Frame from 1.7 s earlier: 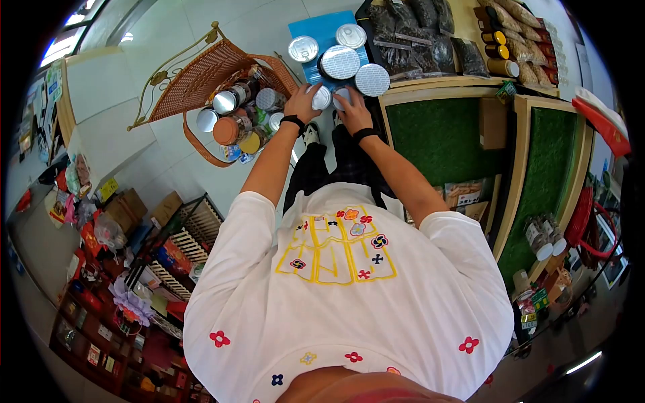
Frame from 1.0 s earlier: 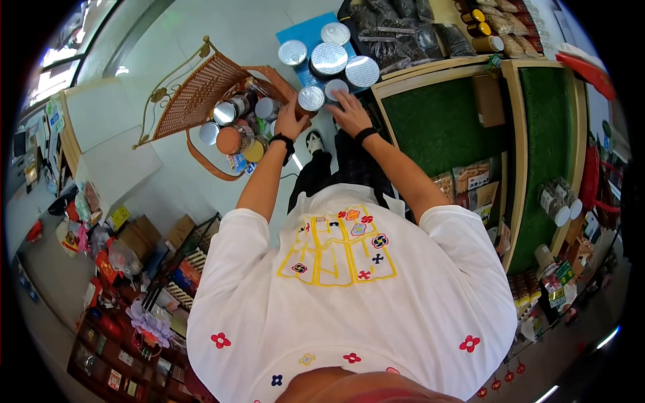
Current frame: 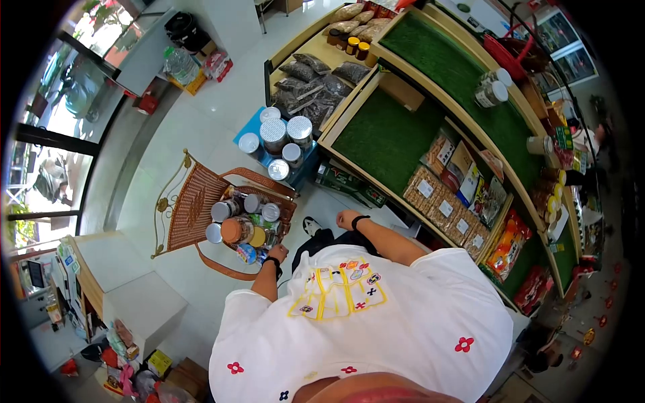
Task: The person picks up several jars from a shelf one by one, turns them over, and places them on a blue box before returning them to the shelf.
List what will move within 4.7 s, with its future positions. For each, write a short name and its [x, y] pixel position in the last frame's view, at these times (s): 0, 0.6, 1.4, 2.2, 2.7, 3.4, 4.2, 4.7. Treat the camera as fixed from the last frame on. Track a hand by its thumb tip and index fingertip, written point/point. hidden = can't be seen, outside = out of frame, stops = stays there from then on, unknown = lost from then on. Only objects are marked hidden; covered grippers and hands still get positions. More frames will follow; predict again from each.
left hand: [287, 247]/[285, 249] [316, 253]/[308, 251] [347, 292]/[339, 291] [333, 275]/[326, 273] [337, 274]/[331, 272] stops
right hand: [340, 221]/[340, 220] [410, 260]/[411, 260] [370, 327]/[370, 327] [385, 310]/[383, 309] [383, 317]/[381, 317] stops

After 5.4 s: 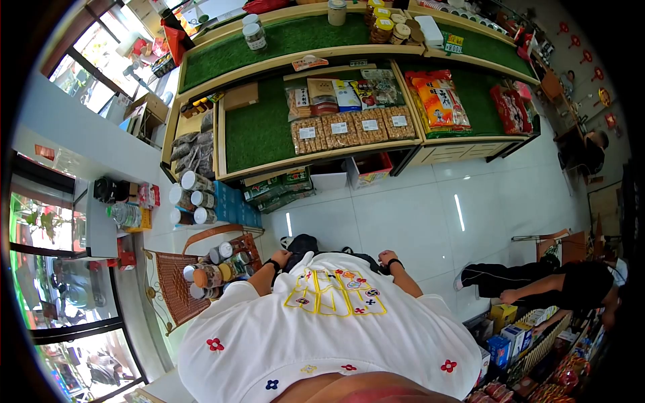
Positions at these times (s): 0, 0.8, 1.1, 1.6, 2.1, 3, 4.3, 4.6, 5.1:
left hand: [292, 250]/[290, 253] [292, 249]/[290, 252] [292, 250]/[290, 252] [292, 250]/[290, 253] [292, 249]/[291, 252] [297, 246]/[294, 249] [300, 242]/[297, 249] [300, 256]/[300, 262] [304, 258]/[299, 259]

